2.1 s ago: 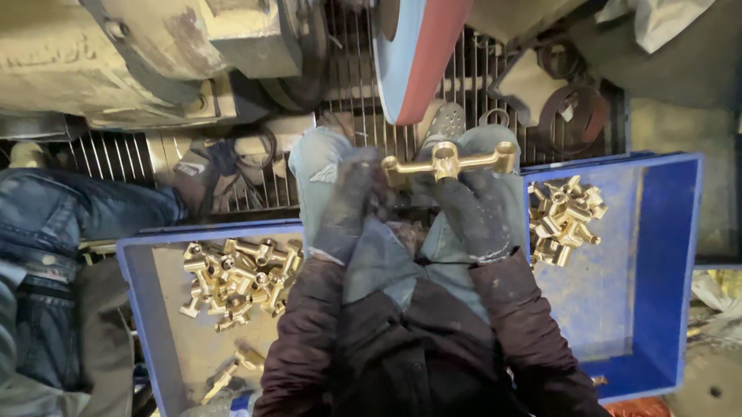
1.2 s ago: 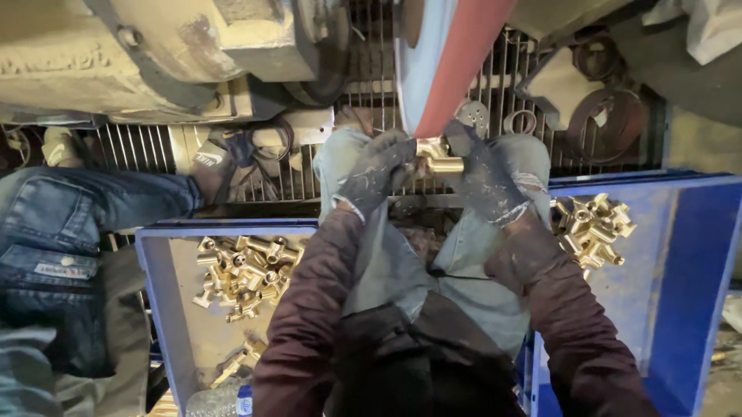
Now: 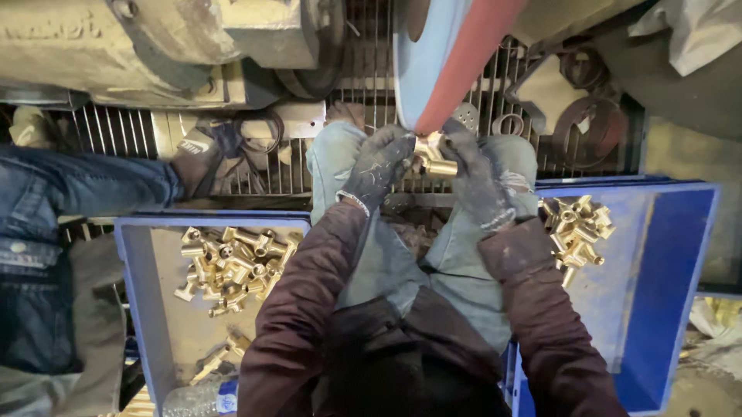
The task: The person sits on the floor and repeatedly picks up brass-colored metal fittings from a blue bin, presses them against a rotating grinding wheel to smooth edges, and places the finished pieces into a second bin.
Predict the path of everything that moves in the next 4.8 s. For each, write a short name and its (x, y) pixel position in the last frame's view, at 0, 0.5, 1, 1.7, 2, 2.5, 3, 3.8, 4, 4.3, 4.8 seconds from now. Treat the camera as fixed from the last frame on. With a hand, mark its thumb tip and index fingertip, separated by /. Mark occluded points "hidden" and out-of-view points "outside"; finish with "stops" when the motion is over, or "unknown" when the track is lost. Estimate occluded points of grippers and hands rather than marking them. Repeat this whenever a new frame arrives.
brass faucet fitting: (431, 155) (429, 138) (423, 153) (439, 172) (430, 150) (426, 148) (424, 147) (245, 250) (267, 270) hidden hidden
left hand: (409, 136)/(405, 147) (402, 131)/(399, 138) (401, 131)/(400, 137) (405, 169)/(417, 153) (409, 145)/(412, 147) (404, 133)/(403, 135) (402, 136)/(405, 143) (220, 248)/(232, 235) (183, 292)/(187, 283) (210, 233)/(215, 223) (398, 180)/(404, 174)
right hand: (454, 152)/(452, 132) (433, 144)/(424, 132) (467, 137)/(465, 123) (438, 189)/(440, 159) (460, 153)/(451, 139) (440, 145)/(437, 134) (435, 141)/(435, 141) (375, 208)/(364, 191) (375, 206)/(368, 194) (387, 209)/(375, 191) (596, 248)/(617, 236)

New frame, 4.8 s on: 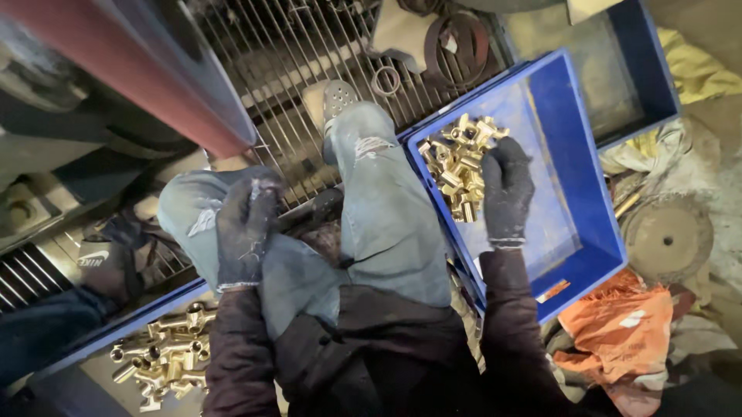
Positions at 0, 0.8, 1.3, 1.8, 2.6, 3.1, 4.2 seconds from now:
brass faucet fitting: hidden (530, 159) (380, 161) (349, 173) (308, 176) (294, 144) (299, 165)
left hand: (266, 190)/(272, 182) (277, 185)/(277, 171) (300, 195)/(310, 187) (304, 199)/(310, 186) (253, 191)/(250, 169) (234, 144)/(245, 140) (250, 169)/(264, 170)
right hand: (482, 159)/(492, 140) (542, 163)/(555, 150) (321, 205)/(318, 184) (381, 154)/(384, 121) (353, 155)/(341, 146) (322, 123)/(314, 118) (318, 134)/(326, 147)

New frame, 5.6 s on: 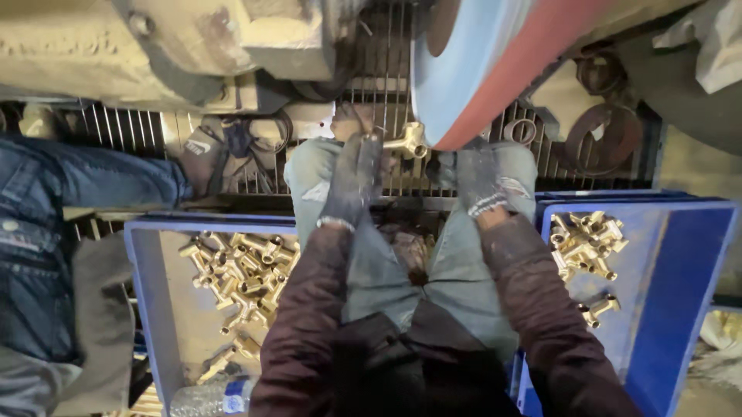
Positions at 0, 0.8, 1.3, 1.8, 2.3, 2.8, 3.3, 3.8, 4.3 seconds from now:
brass faucet fitting: (413, 141) (456, 148) (444, 141) (484, 185) (429, 200) (449, 152) (432, 141) (436, 144) (427, 159)
left hand: (374, 139)/(380, 145) (405, 133)/(414, 143) (398, 112)/(408, 127) (410, 209)/(416, 187) (397, 164)/(405, 153) (397, 135)/(399, 129) (387, 100)/(391, 93) (381, 112)/(398, 135) (381, 151)/(388, 143)
right hand: (459, 137)/(450, 145) (498, 139)/(482, 145) (475, 151)/(476, 141) (518, 178)/(486, 178) (478, 203)/(479, 185) (495, 146)/(483, 137) (468, 151)/(475, 143) (488, 117)/(472, 147) (480, 165)/(481, 143)

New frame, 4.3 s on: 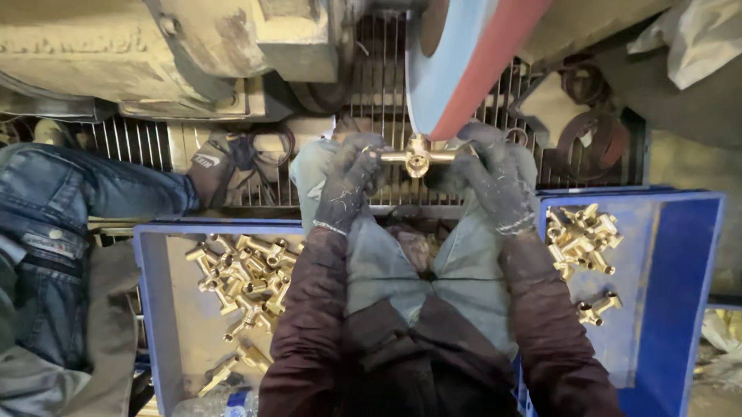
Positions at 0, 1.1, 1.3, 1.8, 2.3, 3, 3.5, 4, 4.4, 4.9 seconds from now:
brass faucet fitting: (417, 156) (408, 138) (400, 142) (439, 152) (427, 142) (453, 161) (473, 172) (440, 169) (437, 163) (423, 164)
left hand: (374, 151)/(380, 145) (367, 124)/(374, 133) (376, 147)/(375, 145) (394, 148)/(399, 155) (379, 119)/(392, 127) (406, 175)/(409, 164) (387, 190)/(383, 158) (415, 161)/(421, 157) (413, 148)/(411, 156) (405, 143)/(401, 151)
right hand: (466, 158)/(465, 138) (459, 144)/(449, 145) (437, 137)/(428, 143) (472, 149)/(460, 150) (464, 145)/(456, 143) (445, 196)/(444, 180) (461, 189)/(477, 153) (465, 166)/(459, 142) (439, 168)/(432, 137) (438, 149)/(432, 149)

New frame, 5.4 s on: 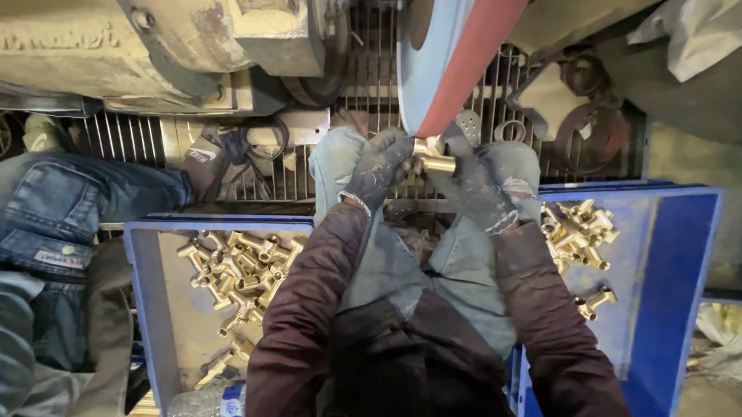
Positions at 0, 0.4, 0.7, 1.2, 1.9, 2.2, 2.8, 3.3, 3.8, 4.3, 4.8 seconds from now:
brass faucet fitting: (431, 155) (428, 143) (417, 155) (429, 164) (436, 152) (427, 148) (424, 147) (434, 182) (237, 245) (296, 240) (440, 196)
left hand: (407, 142)/(407, 152) (402, 134)/(398, 145) (399, 128)/(396, 139) (409, 152)/(412, 153) (410, 150)/(414, 148) (405, 138)/(405, 141) (402, 128)/(406, 136) (401, 177)/(411, 163) (225, 245)/(233, 230) (269, 237)/(272, 217) (345, 197)/(351, 180)
right hand: (459, 156)/(460, 135) (427, 156)/(427, 135) (431, 146)/(427, 149) (442, 174)/(434, 155) (449, 163)/(448, 139) (439, 148)/(433, 137) (450, 137)/(443, 128) (457, 186)/(445, 172) (393, 200)/(382, 188) (372, 235)/(358, 202) (446, 216)/(449, 184)

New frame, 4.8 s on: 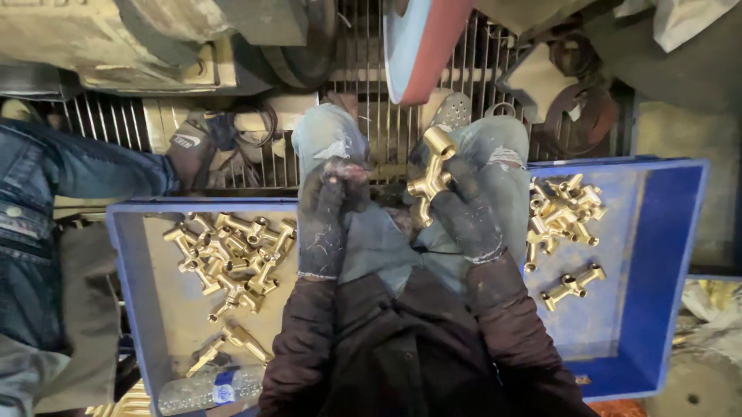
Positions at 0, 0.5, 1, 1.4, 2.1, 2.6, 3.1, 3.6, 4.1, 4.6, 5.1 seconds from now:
brass faucet fitting: (431, 180) (428, 175) (414, 216) (332, 202) hidden hidden hidden hidden hidden hidden hidden
brass faucet fitting: (573, 285) (573, 285) (573, 285) (573, 285) (573, 285) (573, 285) (574, 285) (638, 228) (419, 207) (434, 136) (410, 117)
left hand: (333, 178)/(340, 162) (339, 170)/(350, 162) (380, 191)/(383, 181) (284, 213)/(288, 204) (211, 235)/(213, 222) (351, 155)/(361, 145) (380, 159)/(384, 157) (401, 164)/(408, 149) (372, 203)/(368, 178) (373, 127)/(377, 121) (377, 102)/(365, 81)
right hand: (437, 200)/(441, 168) (446, 172)/(429, 162) (422, 174)/(405, 176) (436, 161)/(416, 168) (425, 194)/(412, 168) (627, 280)/(643, 283) (587, 265)/(594, 280) (655, 231)/(643, 215) (466, 212)/(468, 190) (480, 140)/(465, 134) (445, 125)/(447, 110)

